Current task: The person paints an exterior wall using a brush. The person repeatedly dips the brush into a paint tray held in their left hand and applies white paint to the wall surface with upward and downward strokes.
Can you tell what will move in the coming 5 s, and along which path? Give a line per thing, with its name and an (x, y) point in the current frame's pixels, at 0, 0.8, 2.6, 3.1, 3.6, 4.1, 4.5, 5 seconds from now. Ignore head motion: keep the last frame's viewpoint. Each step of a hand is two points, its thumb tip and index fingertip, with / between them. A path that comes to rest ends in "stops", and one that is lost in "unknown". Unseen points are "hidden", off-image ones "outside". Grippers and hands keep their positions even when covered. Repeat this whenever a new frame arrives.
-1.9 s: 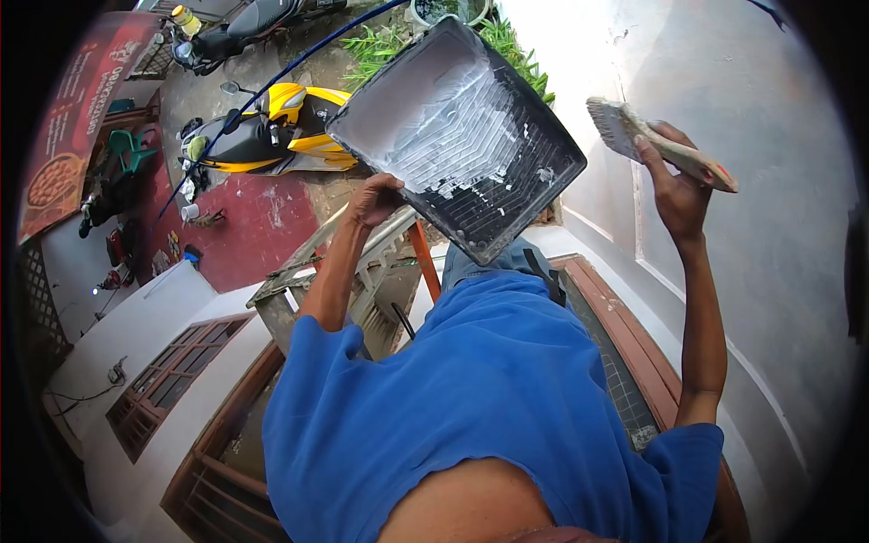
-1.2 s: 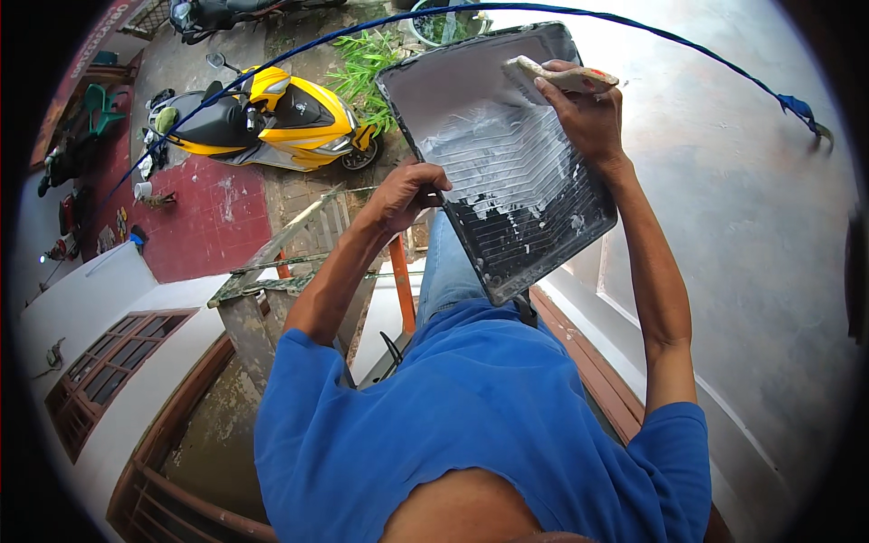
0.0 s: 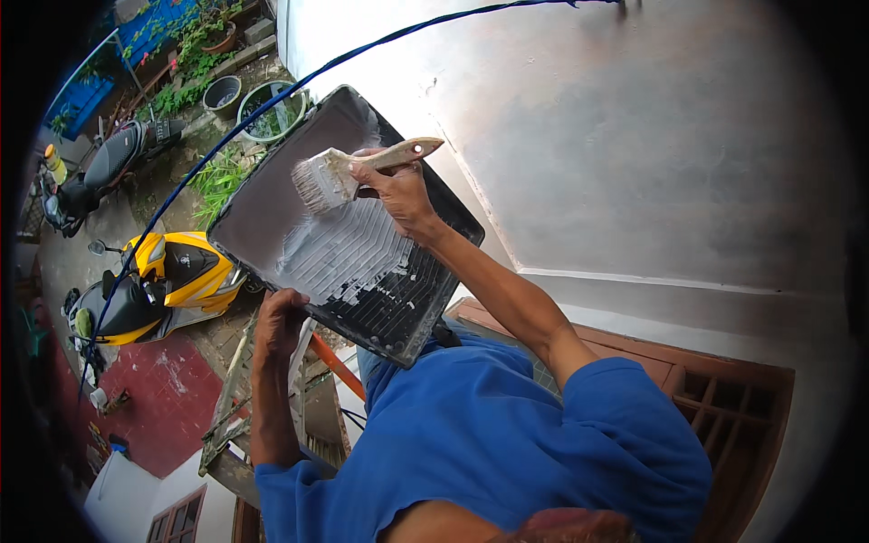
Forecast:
black paint tray: (346, 228) (338, 234) (337, 239) (335, 245) (328, 250) (339, 248) (337, 243) (339, 239)
wooden-handled paintbrush: (358, 168) (555, 104) (658, 57) (640, 77) (496, 146) (665, 91) (551, 132) (714, 97)
left hand: (293, 294)/(291, 292) (294, 311)/(295, 313) (287, 320)/(290, 326) (286, 327)/(290, 332) (278, 330)/(278, 337) (283, 320)/(289, 306) (283, 321)/(287, 311) (285, 312)/(292, 297)
right hand: (357, 165)/(357, 159) (554, 102)/(560, 98) (652, 60)/(654, 49) (634, 82)/(634, 69) (489, 146)/(490, 144) (662, 98)/(663, 81) (556, 134)/(553, 129) (710, 95)/(709, 82)

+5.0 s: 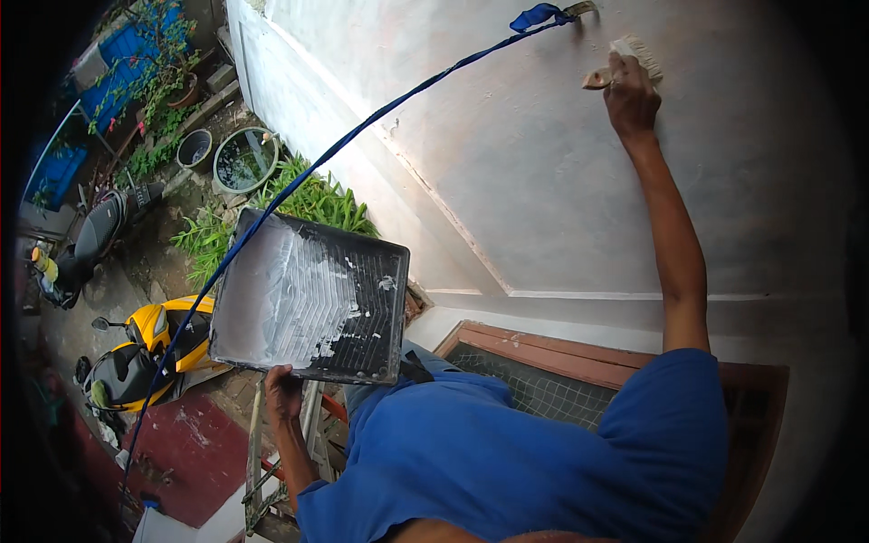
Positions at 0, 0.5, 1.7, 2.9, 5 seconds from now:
black paint tray: (311, 299) (314, 298) (322, 300) (325, 305) (317, 330)
wooden-handled paintbrush: (623, 71) (504, 222) (280, 257) (422, 292) hidden
right hand: (618, 70)/(613, 56) (494, 218)/(496, 206) (265, 259)/(275, 250) (446, 304)/(447, 267) unknown

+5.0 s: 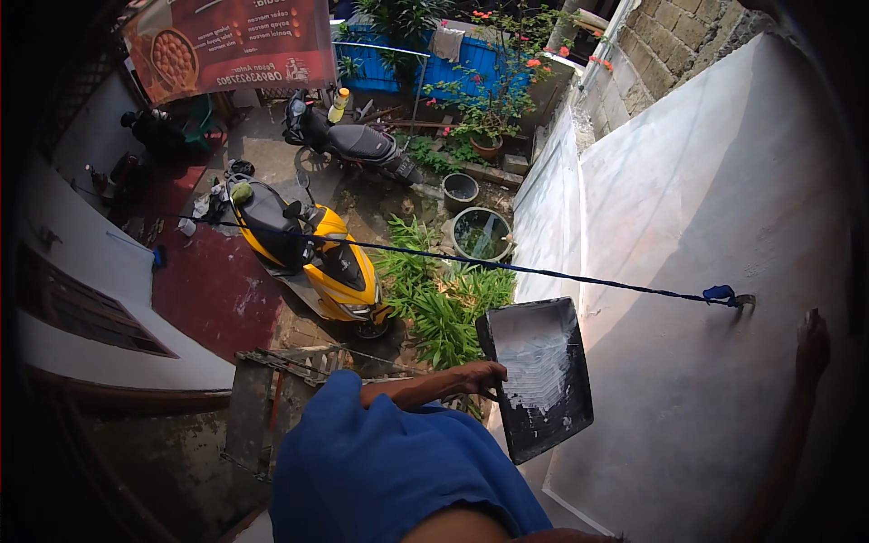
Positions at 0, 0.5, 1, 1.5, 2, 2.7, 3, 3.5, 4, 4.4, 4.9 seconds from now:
black paint tray: (538, 377) (546, 367) (549, 378) (553, 379) (548, 367) (557, 378) (544, 371) stops
wooden-handled paintbrush: (812, 322) (750, 344) (815, 336) hidden hidden hidden (779, 317) (804, 302) (636, 384) (608, 370) (562, 331)
right hand: (809, 323)/(811, 327) (753, 343)/(752, 337) (813, 334)/(817, 327) unknown

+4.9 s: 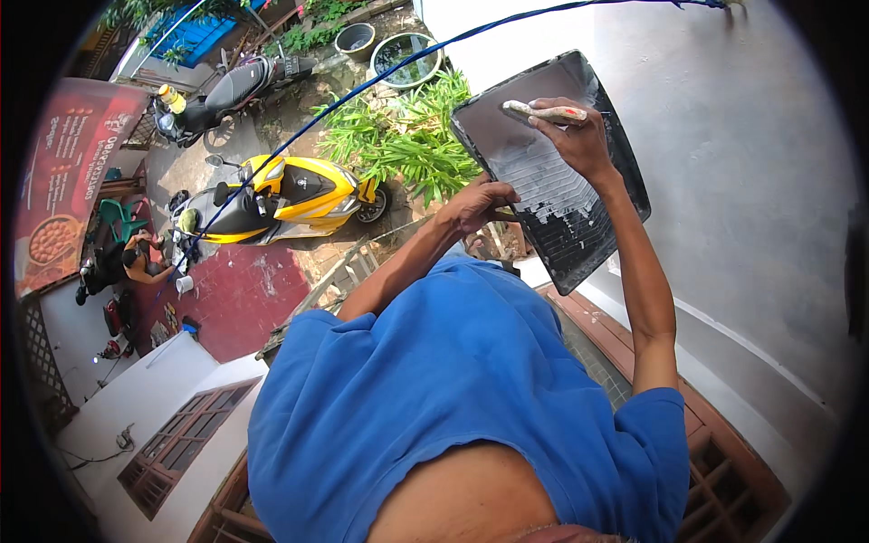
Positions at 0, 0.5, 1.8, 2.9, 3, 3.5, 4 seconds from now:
black paint tray: (554, 168) (553, 168) (548, 161) (583, 163) (561, 155) (524, 150) (524, 146)
wooden-handled paintbrush: (540, 115) (532, 111) (659, 150) hidden hidden hidden hidden
left hand: (515, 188)/(514, 190) (526, 194)/(522, 183) (495, 196)/(493, 200) (530, 181)/(528, 182) (509, 193)/(513, 180) (479, 179)/(477, 180) (479, 177)/(469, 182)
right hand: (537, 120)/(537, 110) (524, 119)/(519, 106) (675, 154)/(667, 138) unknown

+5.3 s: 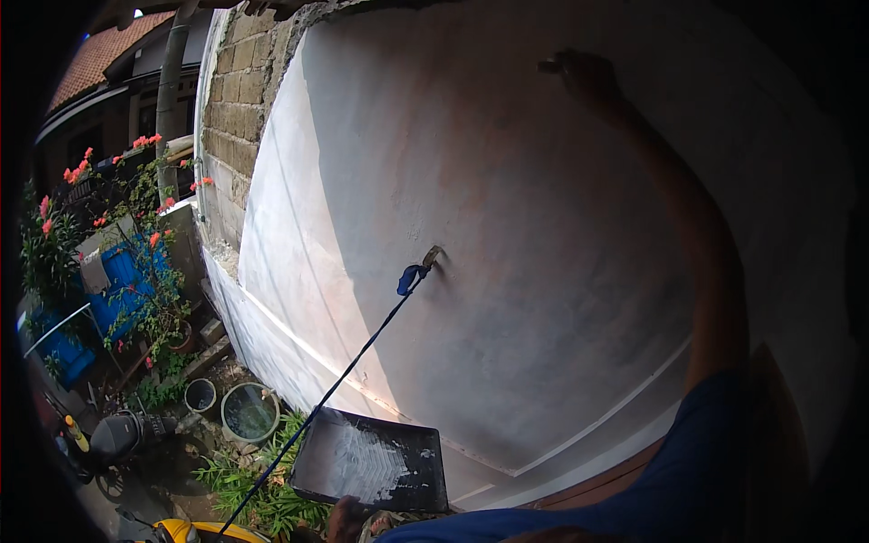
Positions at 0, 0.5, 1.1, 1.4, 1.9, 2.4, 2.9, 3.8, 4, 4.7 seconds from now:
black paint tray: (369, 460) (374, 460) (385, 457) (381, 457) (389, 457) (396, 455) (379, 459) (389, 462) (393, 458) (407, 447)
wooden-handled paintbrush: (561, 62) (616, 18) (654, 12) (590, 131) (566, 130) hidden hidden (497, 478) (516, 467) (417, 422)
left hand: (356, 496)/(351, 502) (357, 499)/(359, 500) (367, 494)/(369, 495) (364, 495)/(366, 493) (371, 494)/(372, 493) (376, 491)/(378, 493) (363, 491)/(364, 494) (361, 495)/(361, 497) (365, 494)/(363, 495) (394, 486)/(390, 485)
right hand: (568, 66)/(562, 59) (622, 24)/(624, 26) (656, 7)/outside (595, 121)/(590, 105) (565, 136)/(560, 127) (586, 39)/(579, 24) (555, 145)/(554, 130) (498, 472)/(501, 477) (520, 462)/(519, 463) (414, 420)/(417, 414)

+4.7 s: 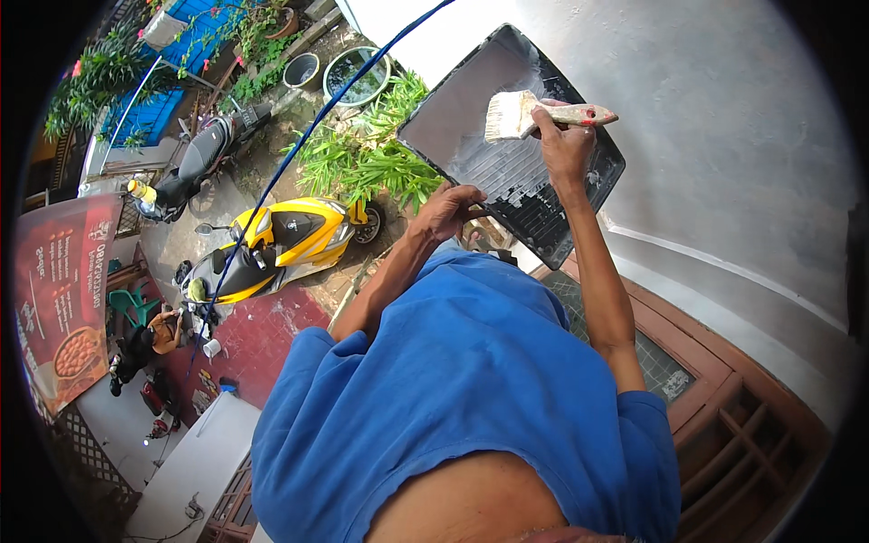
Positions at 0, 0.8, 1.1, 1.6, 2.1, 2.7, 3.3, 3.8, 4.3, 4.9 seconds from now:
black paint tray: (513, 144) (514, 147) (514, 151) (517, 155) (516, 146) (514, 138) (509, 146) (508, 144) (498, 142) (490, 141)
wooden-handled paintbrush: (540, 115) (483, 115) (484, 118) (492, 118) (546, 132) (563, 137) (514, 144) (632, 118) hidden hidden
right hand: (539, 111)/(544, 103) (469, 116)/(475, 111) (471, 118)/(478, 113) (480, 118)/(482, 114) (568, 133)/(560, 124) (575, 134)/(571, 127) (520, 144)/(523, 133) (648, 118)/(642, 105) unknown

